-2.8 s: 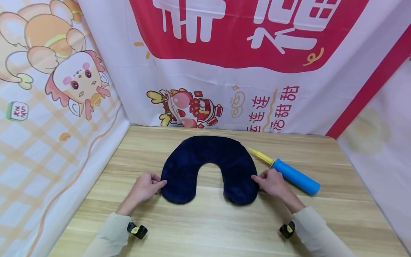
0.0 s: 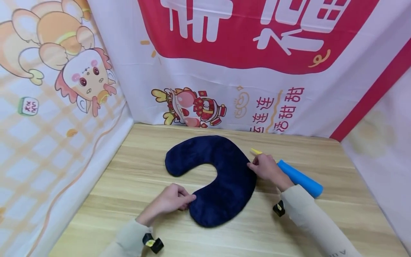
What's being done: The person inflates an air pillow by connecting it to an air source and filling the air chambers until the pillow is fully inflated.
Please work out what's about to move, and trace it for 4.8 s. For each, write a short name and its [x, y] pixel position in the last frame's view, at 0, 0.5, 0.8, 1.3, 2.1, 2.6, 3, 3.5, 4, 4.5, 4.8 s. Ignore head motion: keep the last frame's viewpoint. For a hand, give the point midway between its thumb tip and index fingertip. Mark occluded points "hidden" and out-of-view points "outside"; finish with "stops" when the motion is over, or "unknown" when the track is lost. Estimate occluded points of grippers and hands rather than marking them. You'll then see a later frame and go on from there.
navy U-shaped inflatable neck pillow: [225, 157] [227, 160] [231, 171] [231, 173] [229, 182] [223, 180] [222, 179] [222, 179] [222, 178] [221, 177] [222, 174]
left hand: [189, 197] [186, 197] [175, 186] [167, 192] [164, 180] [165, 165] [162, 165] [195, 191] [212, 205] [213, 200] [215, 191]
right hand: [247, 166] [247, 174] [246, 191] [247, 177] [247, 178] [245, 176] [245, 172] [241, 189] [228, 209] [221, 209] [218, 202]

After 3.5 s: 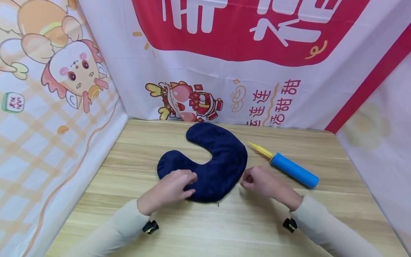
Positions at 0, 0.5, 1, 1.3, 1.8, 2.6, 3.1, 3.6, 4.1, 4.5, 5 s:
navy U-shaped inflatable neck pillow: [220, 173] [219, 173] [219, 172] [220, 169] [220, 168] [220, 169] [216, 168] [211, 167] [208, 169] [204, 170] [200, 173]
left hand: [193, 186] [210, 200] [211, 195] [213, 186] [214, 184] [213, 185] [204, 185] [211, 185] [205, 184] [203, 186] [213, 181]
right hand: [239, 184] [227, 203] [219, 204] [216, 197] [214, 189] [219, 189] [228, 183] [221, 184] [227, 180] stops

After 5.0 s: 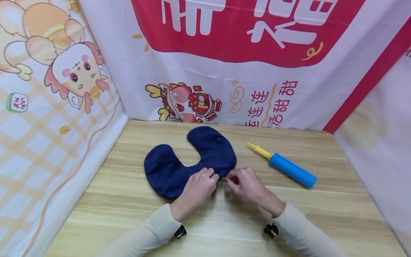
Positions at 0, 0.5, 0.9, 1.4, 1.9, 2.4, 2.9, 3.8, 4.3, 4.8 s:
navy U-shaped inflatable neck pillow: [199, 172] [199, 173] [198, 174] [198, 177] [198, 179] stops
left hand: [211, 180] [210, 182] [211, 185] [212, 192] [195, 202] [189, 196] [183, 187] [204, 184] stops
right hand: [223, 180] [234, 169] [234, 164] [235, 167] [228, 172] [226, 174] [222, 165] [215, 171] [206, 186] [205, 181]

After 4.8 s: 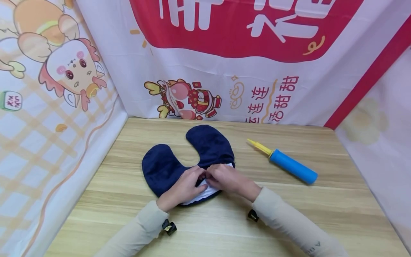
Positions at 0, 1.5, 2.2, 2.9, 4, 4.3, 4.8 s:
navy U-shaped inflatable neck pillow: [198, 178] [201, 174] [198, 168] [198, 166] stops
blue hand pump with yellow nozzle: [288, 163] [288, 164] [287, 163] [287, 160] [264, 165] [259, 172] [256, 174]
left hand: [204, 181] [206, 172] [203, 165] [204, 165] [206, 161] stops
right hand: [205, 179] [269, 155] [287, 166] [289, 162] [265, 170] [260, 177] [255, 179]

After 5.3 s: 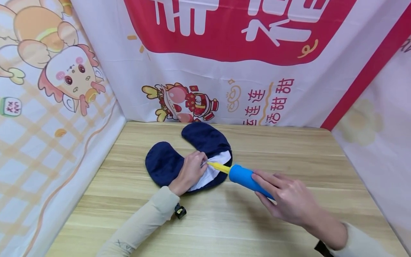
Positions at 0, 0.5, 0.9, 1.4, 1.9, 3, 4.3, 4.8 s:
navy U-shaped inflatable neck pillow: [198, 168] [198, 168] [195, 166] [194, 168] [196, 168] [187, 166] [182, 159] [182, 159]
blue hand pump with yellow nozzle: [250, 180] [246, 181] [244, 179] [244, 183] [243, 183] [236, 184] [228, 179] [224, 182]
left hand: [204, 162] [202, 162] [199, 159] [199, 165] [197, 165] [192, 166] [206, 162] [208, 161]
right hand: [250, 186] [246, 187] [245, 186] [245, 188] [244, 192] [236, 190] [229, 185] [225, 188]

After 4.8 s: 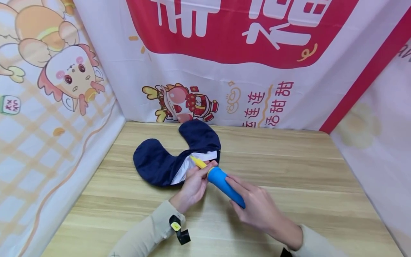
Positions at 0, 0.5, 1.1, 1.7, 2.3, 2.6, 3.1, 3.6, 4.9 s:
blue hand pump with yellow nozzle: [223, 183] [231, 188] [260, 199] [225, 186] [257, 196] [241, 189] [237, 186] [246, 191] [229, 185]
left hand: [208, 162] [203, 159] [202, 155] [209, 166] [200, 155] [203, 160] [203, 157] [204, 157] [208, 164]
right hand: [224, 190] [230, 194] [261, 207] [226, 194] [257, 205] [240, 196] [237, 196] [246, 198] [230, 192]

